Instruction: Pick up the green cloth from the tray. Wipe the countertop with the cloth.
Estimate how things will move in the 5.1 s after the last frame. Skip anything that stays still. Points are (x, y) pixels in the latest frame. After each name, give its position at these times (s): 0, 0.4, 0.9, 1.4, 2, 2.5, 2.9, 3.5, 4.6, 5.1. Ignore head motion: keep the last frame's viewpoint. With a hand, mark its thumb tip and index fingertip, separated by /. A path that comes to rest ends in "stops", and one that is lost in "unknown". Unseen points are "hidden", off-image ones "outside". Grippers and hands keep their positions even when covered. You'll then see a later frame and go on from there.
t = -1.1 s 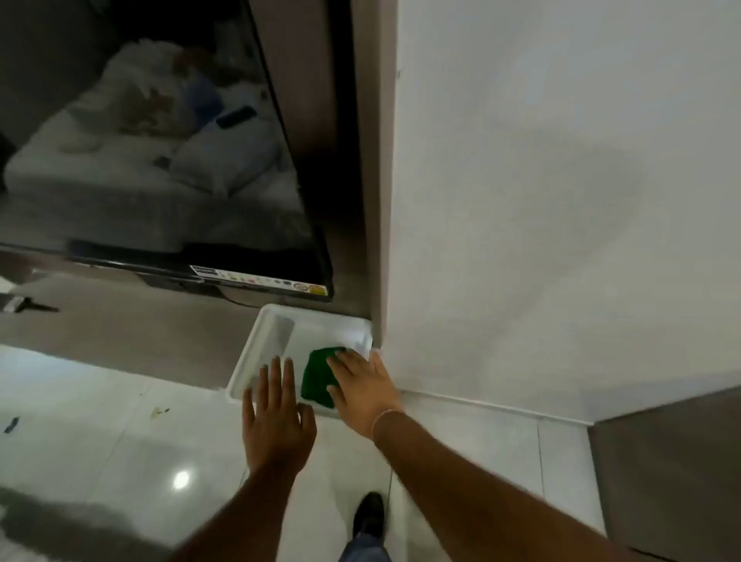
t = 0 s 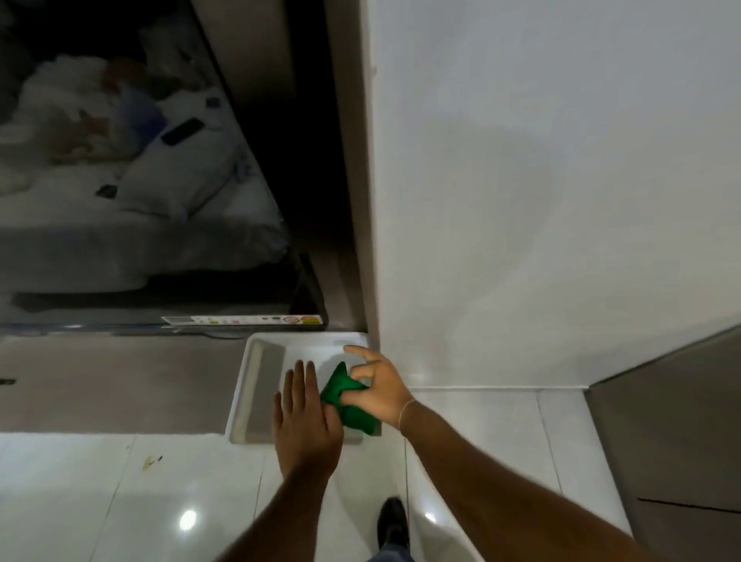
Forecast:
green cloth: (350, 400) (563, 389) outside outside outside outside outside outside outside outside
left hand: (326, 402)/(309, 364) (539, 354)/(553, 327) outside outside outside outside outside outside outside outside
right hand: (340, 395)/(343, 389) (554, 369)/(559, 375) outside outside outside outside outside outside outside outside

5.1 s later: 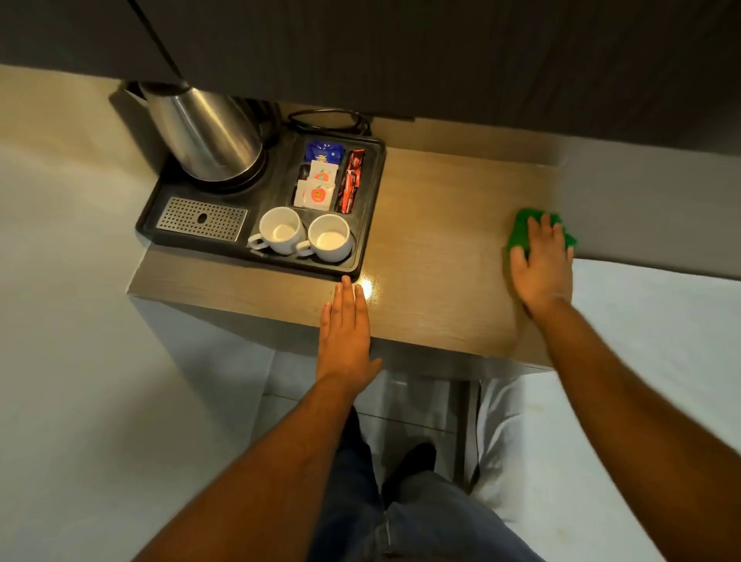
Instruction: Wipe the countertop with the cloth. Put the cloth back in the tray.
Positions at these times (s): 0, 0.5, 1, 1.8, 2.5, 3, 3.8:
green cloth: (538, 235) (490, 181) (427, 308) (451, 314) (366, 299) outside outside
left hand: (384, 360)/(354, 285) (383, 363)/(355, 285) (381, 362)/(354, 285) (378, 363)/(352, 286) (321, 351)/(298, 287) outside outside
right hand: (517, 248)/(533, 225) (472, 192)/(484, 165) (406, 332)/(411, 294) (430, 371)/(439, 298) (382, 329)/(358, 279) outside outside

